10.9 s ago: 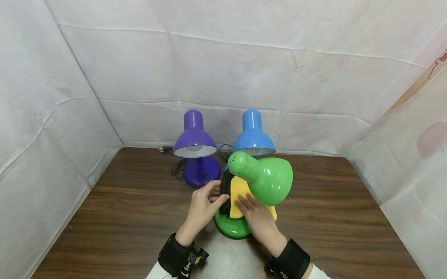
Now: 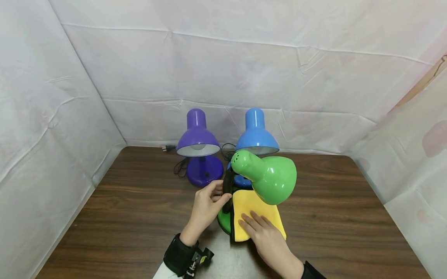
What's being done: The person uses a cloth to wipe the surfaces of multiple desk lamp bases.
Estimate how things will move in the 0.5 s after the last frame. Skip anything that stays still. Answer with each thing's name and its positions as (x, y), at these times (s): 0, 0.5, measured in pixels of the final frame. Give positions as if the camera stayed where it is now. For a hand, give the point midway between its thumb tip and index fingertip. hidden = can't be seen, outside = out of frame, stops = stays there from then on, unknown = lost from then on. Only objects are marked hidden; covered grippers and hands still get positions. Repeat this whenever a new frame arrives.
yellow cloth with black edge: (256, 216) (251, 204)
right hand: (246, 229) (245, 215)

